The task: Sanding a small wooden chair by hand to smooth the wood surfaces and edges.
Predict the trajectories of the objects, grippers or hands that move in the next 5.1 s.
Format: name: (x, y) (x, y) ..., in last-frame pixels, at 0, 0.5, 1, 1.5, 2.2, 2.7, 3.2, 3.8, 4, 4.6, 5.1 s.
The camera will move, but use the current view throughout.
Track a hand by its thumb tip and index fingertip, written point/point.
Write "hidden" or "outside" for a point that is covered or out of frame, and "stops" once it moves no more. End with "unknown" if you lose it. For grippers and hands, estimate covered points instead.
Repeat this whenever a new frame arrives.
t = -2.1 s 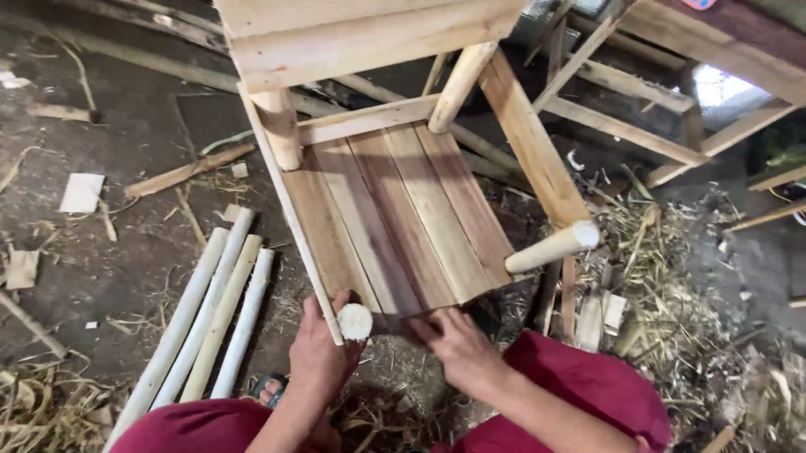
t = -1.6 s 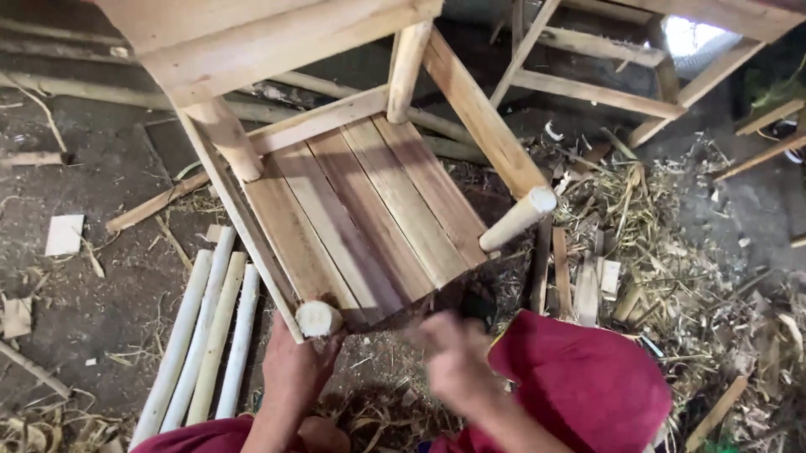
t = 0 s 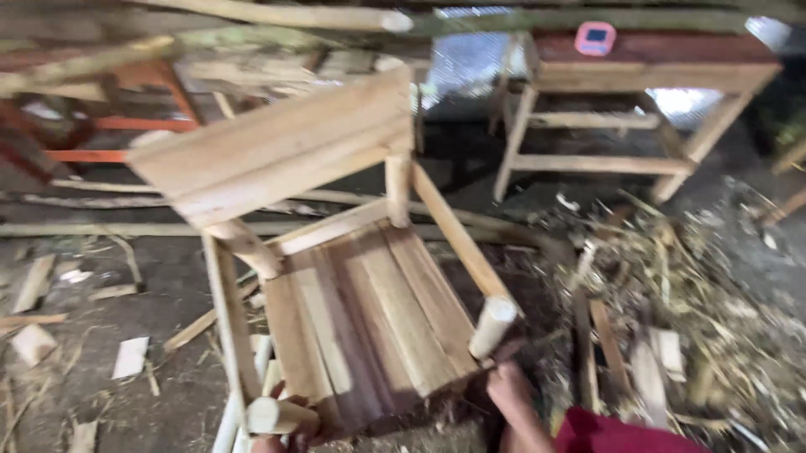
small wooden chair: (349, 264) (339, 260) (341, 257) (341, 257) (348, 237) (359, 247) (353, 260) (354, 247) (357, 241) (350, 250) (350, 246)
brown sandpaper sheet: (509, 349) (607, 323) outside (220, 312) (321, 170) (390, 73) (186, 140) (353, 85) (385, 105) (8, 220) (205, 130)
left hand: (312, 432)/(280, 388) (297, 436)/(282, 417) outside (234, 323)/(238, 303) (208, 120)/(193, 79) (399, 109)/(412, 69) (184, 159)/(186, 116) (362, 135)/(393, 94) (378, 148)/(419, 120) (44, 241)/(41, 208) (208, 131)/(225, 106)
right hand: (495, 372)/(499, 379) (568, 342)/(576, 315) outside (477, 278)/(470, 268) (445, 301)/(439, 283) (448, 307)/(440, 290) (444, 313)/(437, 296) (450, 306)/(441, 288) (455, 309)/(445, 288) (455, 306)/(444, 287) (449, 315)/(436, 293)

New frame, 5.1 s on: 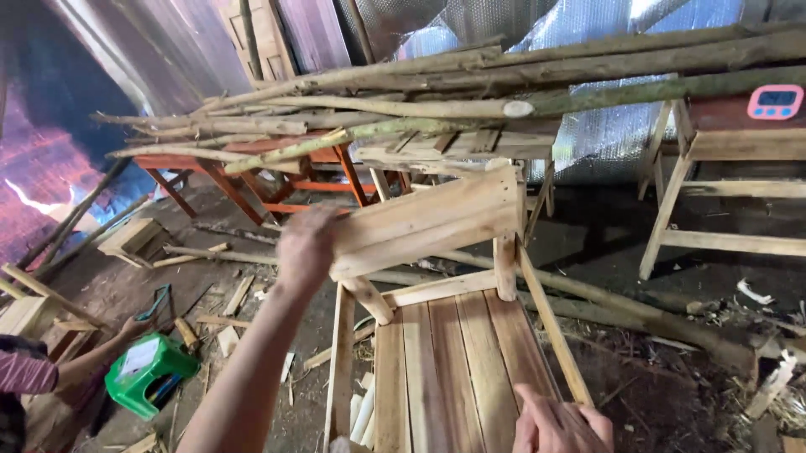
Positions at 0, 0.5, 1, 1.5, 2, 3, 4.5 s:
brown sandpaper sheet: (330, 218) (503, 171) (308, 234) (473, 175) (266, 250) (394, 190) outside
left hand: (332, 218)/(346, 199) (516, 188)/(517, 153) (304, 242)/(319, 216) (477, 200)/(492, 168) (279, 250)/(283, 243) (397, 204)/(406, 187) outside
right hand: (537, 414)/(523, 385) (545, 414)/(528, 389) (541, 411)/(527, 391) (547, 414)/(533, 392) (544, 417)/(528, 393) (541, 407)/(528, 391) outside/(523, 426)

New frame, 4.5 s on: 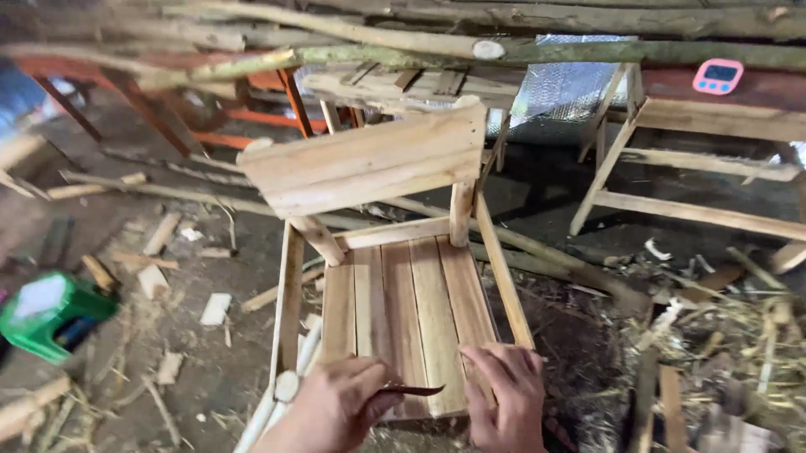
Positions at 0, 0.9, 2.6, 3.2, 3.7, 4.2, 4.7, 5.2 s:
small wooden chair: (398, 262) (398, 263) (388, 261) (386, 265) (382, 261) (390, 266) (383, 245) (384, 254)
brown sandpaper sheet: (409, 391) (310, 225) (334, 230) (331, 275) (387, 246) (362, 255) (379, 374) (412, 423)
left hand: (392, 386)/(398, 387) (269, 323)/(281, 297) (279, 331)/(283, 298) (275, 328)/(284, 299) (274, 324)/(283, 297) (280, 333)/(288, 303) (275, 313)/(281, 280) (310, 401)/(312, 401)
right hand: (467, 386)/(463, 351) (324, 235)/(317, 219) (312, 237)/(327, 242) (325, 283)/(331, 278) (401, 265)/(379, 249) (366, 265)/(352, 256) (390, 406)/(367, 389) (418, 432)/(397, 422)

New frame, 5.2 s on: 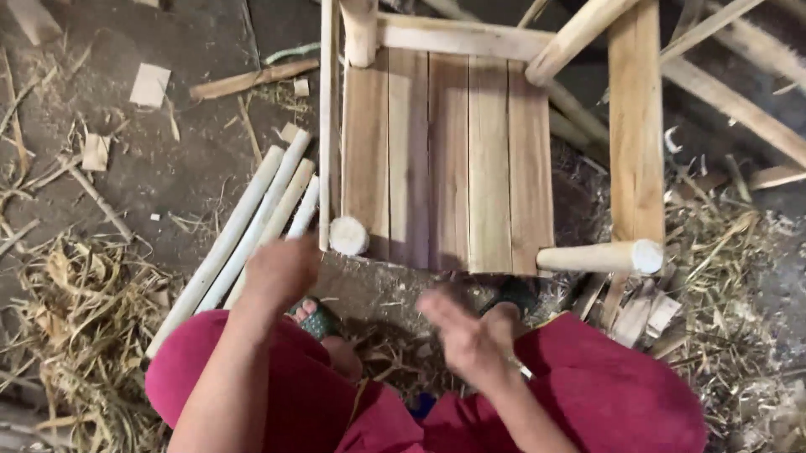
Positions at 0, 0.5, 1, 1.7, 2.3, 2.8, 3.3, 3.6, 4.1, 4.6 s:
small wooden chair: (450, 88) (463, 89) (470, 82) (470, 82) (476, 93) (467, 92) (464, 85) (467, 94) (460, 92) (458, 97)
brown sandpaper sheet: (447, 296) (431, 258) (464, 303) (475, 159) (497, 269) (519, 322) (501, 350) (451, 273) (303, 176) outside
left hand: (322, 253)/(318, 251) (369, 262)/(367, 257) (434, 308)/(431, 296) (473, 168)/(492, 150) (474, 269)/(532, 252) (509, 323)/(535, 318) (486, 351)/(512, 333) (439, 277)/(470, 262) (306, 205)/(334, 199) outside
right hand: (452, 305)/(431, 292) (415, 264)/(403, 244) (487, 306)/(478, 286) (683, 247)/(689, 218) (608, 208)/(606, 181) (602, 213)/(597, 181) (606, 223)/(601, 183) (604, 225)/(602, 190) (592, 228)/(592, 196) (590, 231)/(590, 200)

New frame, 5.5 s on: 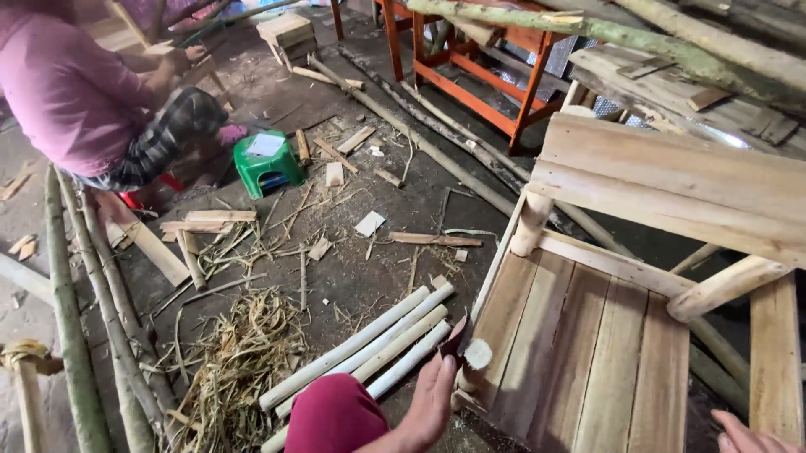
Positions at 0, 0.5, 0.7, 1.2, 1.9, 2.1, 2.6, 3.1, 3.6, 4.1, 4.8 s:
brown sandpaper sheet: (455, 337) (461, 338) (462, 330) (481, 274) hidden hidden hidden (488, 320) (511, 286) (510, 326) hidden
left hand: (450, 353)/(473, 349) (450, 348)/(473, 315) (459, 352)/(470, 308) (484, 265)/(495, 249) (522, 177)/(530, 210) (519, 179)/(530, 202) (507, 233)/(519, 228) (477, 313)/(490, 287) (497, 279)/(503, 277) (484, 347)/(486, 312) outside/(576, 423)
right hand: (729, 434)/(720, 411) (737, 441)/(728, 420) (740, 444)/(732, 420) (743, 447)/(736, 423) outside/(730, 431) outside/(724, 430) (733, 447)/(724, 412) (730, 443)/(718, 415) outside/(732, 429) (712, 452)/(710, 421) outside/(709, 428)

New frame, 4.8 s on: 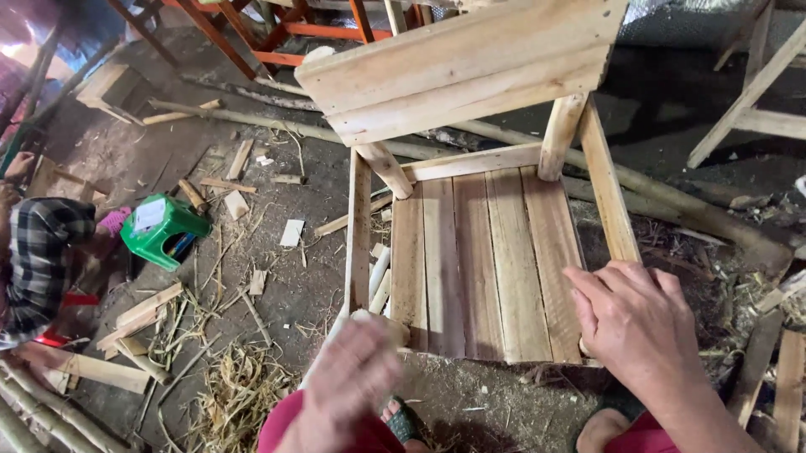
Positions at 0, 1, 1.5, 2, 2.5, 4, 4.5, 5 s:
small wooden chair: (472, 199) (480, 200) (480, 200) (475, 200) (477, 200) (476, 206) (487, 206) (455, 213)
brown sandpaper sheet: hidden (367, 135) (492, 275) stops
left hand: (394, 396)/(397, 347) (345, 160)/(349, 145) (345, 149)/(346, 147) (326, 125)/(328, 124) (402, 175)/(404, 185) unknown
right hand: (583, 297)/(577, 272) (582, 295)/(576, 271) (588, 294)/(583, 270) (586, 293)/(579, 269) (581, 290)/(577, 269) (510, 248)/(491, 235) (611, 75)/(629, 26) (595, 110)/(651, 47)

